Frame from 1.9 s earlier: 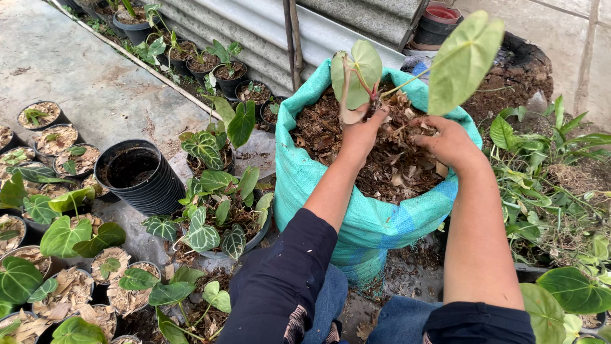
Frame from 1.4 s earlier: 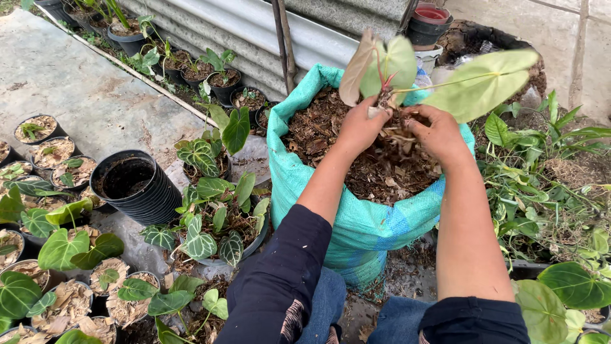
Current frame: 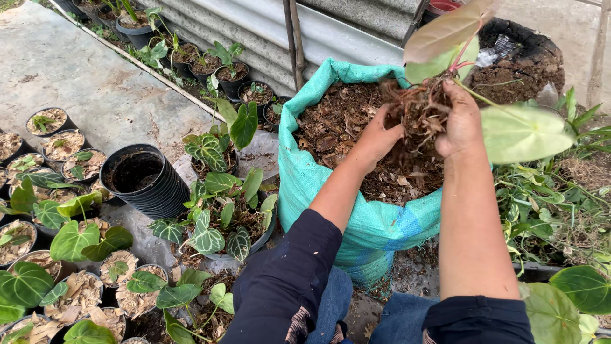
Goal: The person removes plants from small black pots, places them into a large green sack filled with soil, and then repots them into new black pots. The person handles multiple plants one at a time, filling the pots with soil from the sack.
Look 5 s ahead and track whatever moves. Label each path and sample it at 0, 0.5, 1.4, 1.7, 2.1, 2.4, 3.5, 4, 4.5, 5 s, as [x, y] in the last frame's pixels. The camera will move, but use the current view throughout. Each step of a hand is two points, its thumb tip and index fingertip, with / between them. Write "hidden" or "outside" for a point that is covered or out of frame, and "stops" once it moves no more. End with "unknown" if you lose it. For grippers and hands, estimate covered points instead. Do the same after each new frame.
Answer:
large anthurium plant with three veined leaves: [447, 80] [441, 93] [488, 67] [478, 70] [474, 78] [493, 60] [456, 94] [451, 110] [506, 106] [488, 122]
left hand: [408, 123]/[397, 103] [407, 122]/[402, 107] [368, 156]/[343, 112] [382, 132]/[382, 100] [393, 131]/[390, 111] [408, 119]/[390, 102] [410, 135]/[405, 124] [393, 136]/[386, 126] [404, 172]/[407, 166] [410, 214]/[417, 206]
right hand: [449, 84]/[439, 82] [440, 89]/[433, 91] [466, 86]/[470, 72] [465, 85]/[469, 67] [455, 89]/[460, 74] [487, 73]/[486, 61] [447, 97]/[447, 86] [427, 117]/[444, 103] [494, 102]/[504, 94] [482, 112]/[479, 105]

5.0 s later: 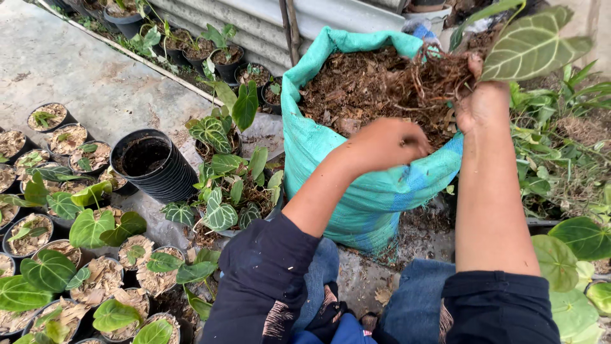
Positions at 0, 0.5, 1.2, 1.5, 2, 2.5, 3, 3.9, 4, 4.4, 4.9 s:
large anthurium plant with three veined leaves: [482, 62] [470, 59] [463, 61] [463, 58] [450, 62] [456, 55] [460, 62] [480, 69] [484, 69] [476, 47] [469, 48]
left hand: [412, 153]/[419, 147] [427, 86]/[419, 74] [422, 81]/[416, 75] [419, 84]/[410, 75] [398, 89]/[394, 81] [411, 85]/[403, 80] [418, 79]/[416, 76] [429, 237]/[421, 227] [440, 193]/[439, 189] [423, 85]/[424, 81] [415, 98]/[418, 83]
right hand: [476, 51]/[474, 46] [459, 59]/[459, 56] [452, 64]/[446, 59] [450, 62]/[452, 55] [424, 75]/[432, 68] [436, 63]/[435, 64] [442, 63]/[436, 59] [481, 64]/[484, 63] [478, 61]/[475, 63] [495, 55]/[479, 34] [462, 58]/[479, 39]

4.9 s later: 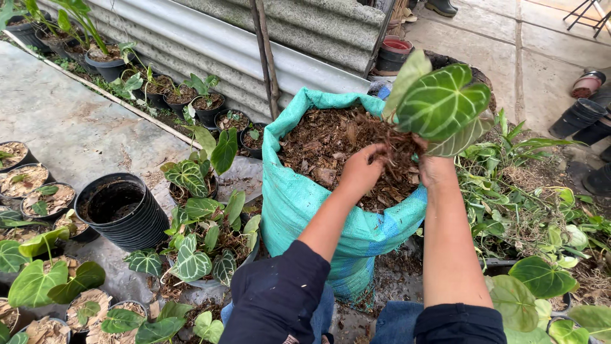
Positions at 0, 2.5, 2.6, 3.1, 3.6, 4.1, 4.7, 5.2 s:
large anthurium plant with three veined leaves: [425, 117] [150, 237] [131, 249] [135, 235] [87, 245] [9, 255] [84, 185] [95, 190]
left hand: [383, 155]/[385, 142] [61, 300]/[53, 283] [70, 307]/[58, 288] [78, 296]/[75, 275] [79, 273]/[60, 264] [5, 260]/outside [80, 170]/[57, 167] [115, 207]/[101, 201]
right hand: [419, 125]/[432, 109] [160, 220]/[164, 192] [126, 251]/[130, 223] [143, 246]/[141, 225] [122, 249]/[112, 238] [230, 225]/[223, 219] [242, 231]/[236, 226] [249, 237]/[244, 233]

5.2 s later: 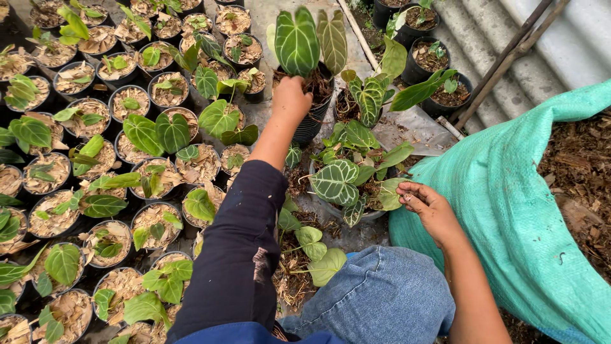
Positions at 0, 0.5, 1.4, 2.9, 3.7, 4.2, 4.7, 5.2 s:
large anthurium plant with three veined leaves: [305, 62] [310, 80] stops
left hand: [314, 90]/[306, 76] [334, 113]/[334, 98] outside outside outside outside outside outside
right hand: [406, 196]/[401, 186] [417, 197]/[410, 185] outside outside outside outside outside outside

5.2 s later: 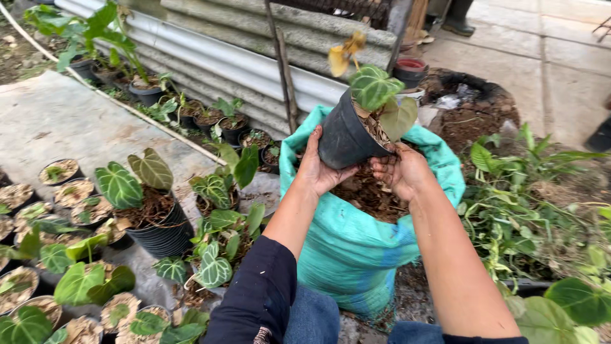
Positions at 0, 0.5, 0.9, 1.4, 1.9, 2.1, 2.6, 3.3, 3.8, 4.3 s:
small anthurium plant with a yellow wilted leaf: [377, 96] [393, 120] [406, 124] [410, 144] [419, 148] stops
small black plastic pot: [351, 136] [352, 144] [355, 146] [334, 144] [342, 162] [338, 159] [351, 152] [376, 127] [393, 114] [342, 130]
left hand: [318, 121]/[347, 129] [323, 141]/[329, 139] [334, 145]/[314, 139] [333, 154]/[290, 116] [331, 144]/[318, 124] [295, 147]/[298, 138] [295, 154]/[311, 158] [335, 168]/[333, 139] [333, 142]/[347, 151] [324, 158]/[308, 132]
right hand: [395, 137]/[385, 141] [379, 134]/[378, 134] [389, 134]/[384, 138] [406, 156]/[416, 152] [346, 186]/[359, 134] [331, 175]/[352, 117] [350, 153]/[378, 108] [384, 138]/[423, 95] [420, 121]/[427, 103] [380, 129]/[377, 118]

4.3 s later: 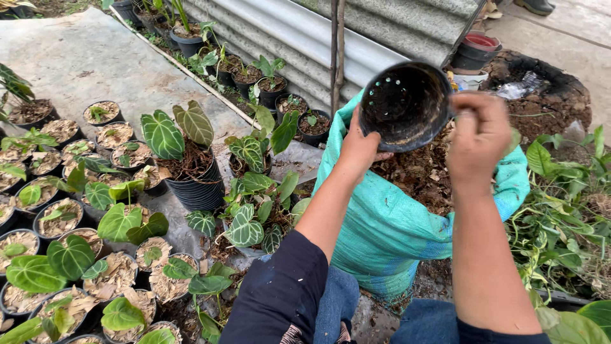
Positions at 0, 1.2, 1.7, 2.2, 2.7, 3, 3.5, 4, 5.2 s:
small anthurium plant with a yellow wilted leaf: [511, 141] [511, 141] [511, 141] [511, 141] [511, 141] [511, 141] [487, 136] [490, 114] [468, 117]
small black plastic pot: [405, 107] [434, 95] [490, 125] outside outside outside hidden hidden hidden
left hand: [378, 136]/[364, 104] [386, 139]/[393, 92] [444, 164]/[430, 107] [535, 241]/[531, 240] [548, 236]/[549, 238] [491, 166]/[495, 162] [425, 164]/[429, 136] [462, 140]/[439, 119] [466, 134]/[459, 122]
right hand: [452, 112]/[450, 99] [428, 160]/[425, 146] [525, 152]/[522, 147] outside outside outside [479, 151]/[482, 144] [482, 129]/[483, 122] [474, 142]/[469, 132]

